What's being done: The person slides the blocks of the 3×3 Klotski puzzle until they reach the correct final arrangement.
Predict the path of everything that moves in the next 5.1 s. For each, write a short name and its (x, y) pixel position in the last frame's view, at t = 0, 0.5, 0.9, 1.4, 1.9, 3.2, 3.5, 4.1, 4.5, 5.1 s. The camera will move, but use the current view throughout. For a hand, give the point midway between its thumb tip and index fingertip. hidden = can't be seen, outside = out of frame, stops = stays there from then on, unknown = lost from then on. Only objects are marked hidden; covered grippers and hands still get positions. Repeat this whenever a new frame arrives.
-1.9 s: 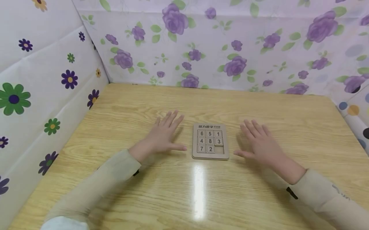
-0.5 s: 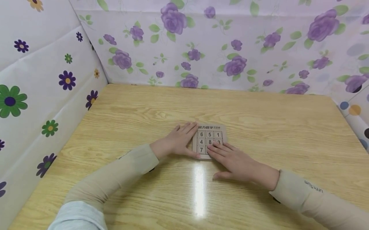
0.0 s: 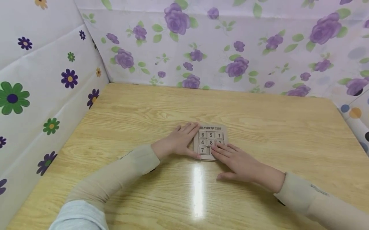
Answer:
wooden tile numbered 4: (202, 142) (202, 142) (202, 142) (202, 142) (203, 142) hidden hidden hidden hidden (211, 142)
wooden tile numbered 5: (211, 135) (211, 135) (211, 135) (211, 135) (211, 135) (211, 135) (211, 135) (210, 135) (202, 135) (202, 135)
wooden tile numbered 6: (203, 135) (203, 135) (203, 135) (203, 135) (203, 135) (202, 135) (202, 142) stops
wooden tile numbered 8: (211, 142) (211, 142) (211, 144) (211, 151) hidden (211, 150) stops
right hand: (211, 162) (216, 157) (210, 155) (210, 161) (201, 155) (201, 145) (200, 153) (203, 146) (199, 146) (209, 145)

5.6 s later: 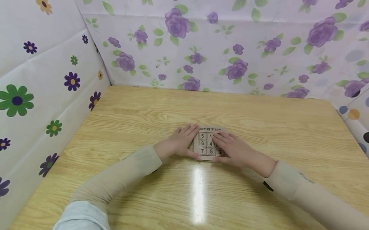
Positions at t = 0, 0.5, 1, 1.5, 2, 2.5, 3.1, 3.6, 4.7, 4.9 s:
wooden tile numbered 2: (220, 152) (220, 152) (220, 152) (220, 152) (220, 145) stops
wooden tile numbered 8: (212, 151) (212, 151) (212, 151) (212, 151) (212, 151) (212, 152) (220, 152) hidden hidden hidden
right hand: (209, 147) (215, 152) (215, 149) (218, 162) (217, 155) (210, 162) (217, 163) (203, 162) (202, 154) (202, 158)

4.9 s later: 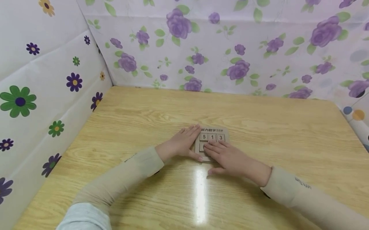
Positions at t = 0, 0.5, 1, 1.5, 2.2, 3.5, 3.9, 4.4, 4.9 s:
wooden tile numbered 1: (212, 137) (212, 137) (212, 137) (211, 136) (204, 137) stops
wooden tile numbered 2: (221, 145) (221, 145) (221, 145) (221, 145) (221, 145) (221, 145) (221, 144) (221, 137) (221, 136)
wooden tile numbered 3: (221, 137) (221, 137) hidden hidden hidden (213, 136) stops
right hand: (203, 159) (204, 155) (203, 151) (206, 151) (202, 149) (212, 147) (219, 156) (218, 149) (210, 155)

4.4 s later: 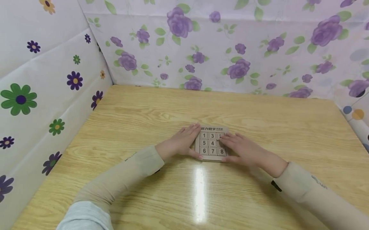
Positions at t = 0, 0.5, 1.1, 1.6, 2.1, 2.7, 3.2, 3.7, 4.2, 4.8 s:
wooden tile numbered 1: (204, 135) (204, 135) (204, 135) (204, 135) (204, 135) (204, 135) (204, 136) (204, 142) stops
wooden tile numbered 3: (212, 136) (212, 136) (212, 136) (212, 136) (212, 136) (212, 136) (212, 136) (212, 136) (211, 135) (204, 135)
wooden tile numbered 4: (213, 143) (213, 143) (221, 143) hidden hidden hidden hidden hidden hidden hidden
wooden tile numbered 5: (204, 143) (204, 143) (204, 143) (204, 143) (212, 143) stops
right hand: (218, 148) (210, 154) (216, 154) (202, 155) (208, 155) (210, 148) (203, 144) (204, 152) (209, 145) (208, 150)

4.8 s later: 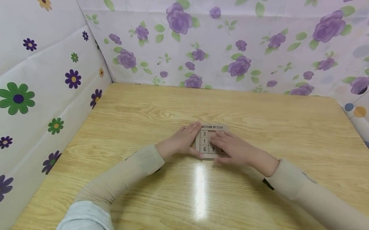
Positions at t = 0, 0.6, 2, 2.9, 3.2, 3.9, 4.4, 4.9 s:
wooden tile numbered 3: (205, 134) (205, 134) (205, 134) (205, 134) (205, 134) (205, 134) (213, 135) (213, 134)
wooden tile numbered 5: (213, 141) (213, 135) (213, 135) (214, 135) (221, 134) hidden hidden hidden
right hand: (209, 149) (211, 145) (218, 149) (208, 145) (215, 145) (203, 144) (210, 146) (202, 149)

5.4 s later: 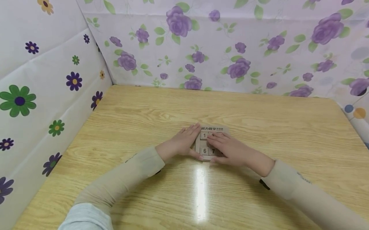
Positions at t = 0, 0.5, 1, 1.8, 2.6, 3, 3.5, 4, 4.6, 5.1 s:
wooden tile numbered 2: (221, 144) (221, 144) (221, 144) (221, 144) (221, 144) (221, 144) (221, 143) (221, 143) (221, 136) (221, 136)
wooden tile numbered 3: (213, 135) (213, 135) (213, 135) (213, 135) (213, 143) (213, 143) (213, 143) (213, 143) (213, 143) (219, 143)
wooden tile numbered 5: hidden (221, 135) (221, 135) (221, 135) (221, 135) (221, 136) (213, 136) stops
right hand: (206, 148) (211, 153) (207, 149) (216, 150) (211, 152) (215, 146) (209, 147) (218, 153) (211, 153) (215, 155)

